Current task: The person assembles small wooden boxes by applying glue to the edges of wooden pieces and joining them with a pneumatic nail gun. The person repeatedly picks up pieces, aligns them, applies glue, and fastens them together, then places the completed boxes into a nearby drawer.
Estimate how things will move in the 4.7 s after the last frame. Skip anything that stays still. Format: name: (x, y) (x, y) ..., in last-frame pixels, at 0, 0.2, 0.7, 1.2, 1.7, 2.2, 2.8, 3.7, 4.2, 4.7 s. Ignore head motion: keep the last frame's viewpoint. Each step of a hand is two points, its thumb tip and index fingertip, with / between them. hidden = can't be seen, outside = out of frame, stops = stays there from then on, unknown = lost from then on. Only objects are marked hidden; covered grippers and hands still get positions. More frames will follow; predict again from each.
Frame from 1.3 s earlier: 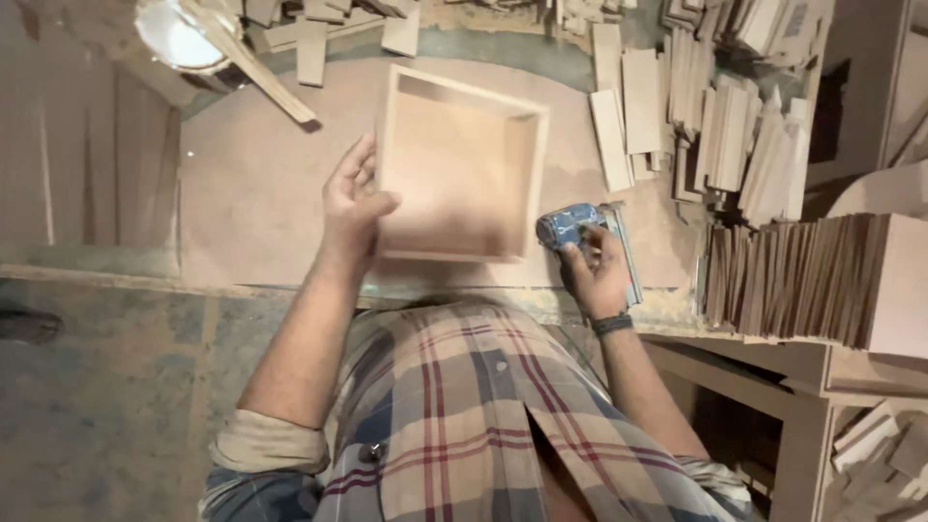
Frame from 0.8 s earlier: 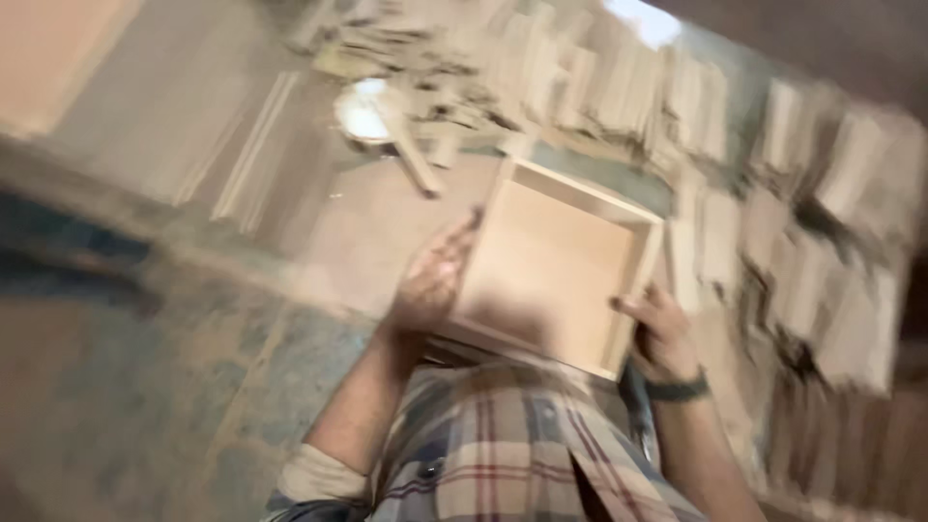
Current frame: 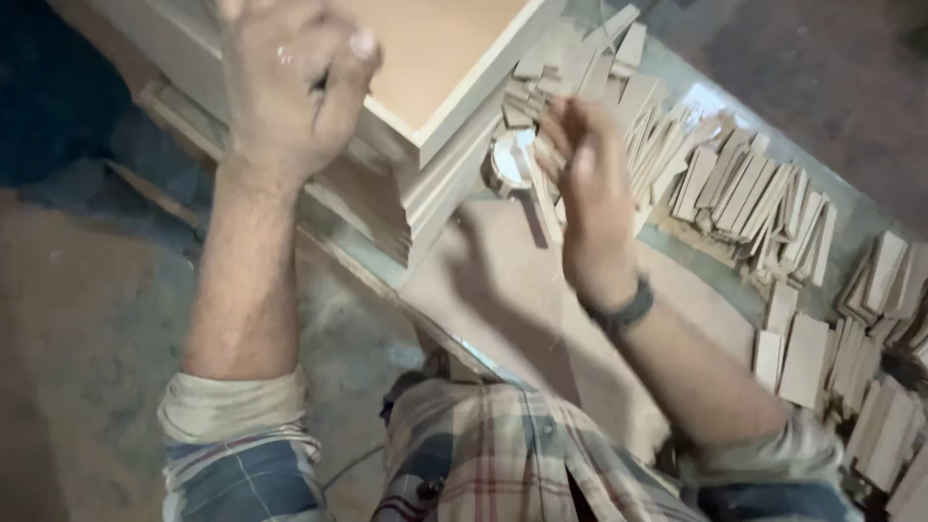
shallow square wooden box: (406, 51) (396, 31) (330, 19) hidden hidden hidden hidden hidden hidden hidden
small bunch of wooden strips: (805, 360) (805, 360) (805, 360) (805, 360) (805, 360) (840, 391) (734, 407) (610, 363) (607, 365) (601, 372)
left hand: (372, 47)/(359, 38) (347, 22)/(326, 45) (291, 24)/(283, 46) (329, 214)/(335, 205) (568, 397)/(569, 394) (656, 352)/(647, 352) (692, 333)/(684, 330) (608, 367)/(612, 345) (589, 360)/(603, 344) (586, 362)/(597, 354)
right hand: (594, 160)/(579, 113) (562, 269)/(553, 252) (606, 400)/(595, 398) (656, 420)/(659, 419) (801, 399)/(833, 397) (815, 421)/(825, 399) (674, 416)/(668, 399) (583, 368)/(586, 351) (583, 369)/(587, 347) (577, 376)/(578, 349)

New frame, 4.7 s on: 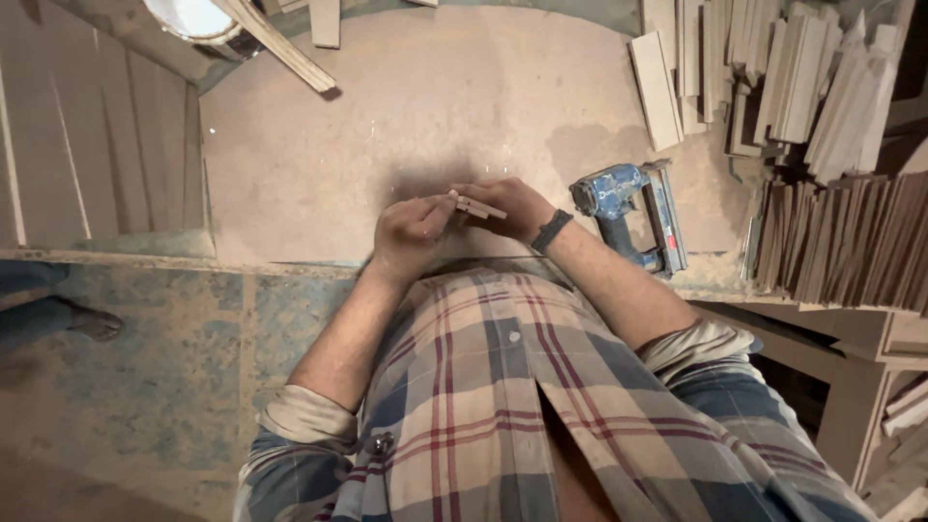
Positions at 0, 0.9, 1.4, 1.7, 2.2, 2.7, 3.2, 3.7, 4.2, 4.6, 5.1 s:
small bunch of wooden strips: (474, 209) (329, 254) (292, 155) (393, 145) (428, 177) (414, 183) (416, 186) (476, 177) (356, 175) (325, 247) (319, 218)
wooden glue applicator stick: (278, 43) (242, 5) (409, 164) (494, 143) (521, 163) (509, 169) (513, 148) (504, 102) (458, 148) outside (260, 26)
left hand: (451, 212)/(455, 197) (322, 262)/(314, 244) (318, 166)/(302, 157) (404, 166)/(400, 151) (429, 202)/(427, 187) (412, 207)/(410, 196) (415, 204)/(409, 199) (470, 194)/(447, 169) (367, 200)/(355, 195) (335, 257)/(325, 245) (322, 237)/(310, 224)
right hand: (462, 220)/(448, 192) (266, 43)/outside (465, 184)/(425, 162) (540, 181)/(517, 146) (566, 204)/(543, 170) (551, 208)/(518, 178) (555, 192)/(532, 160) (477, 185)/(467, 125) (490, 174)/(474, 137) outside (277, 9)/(279, 7)

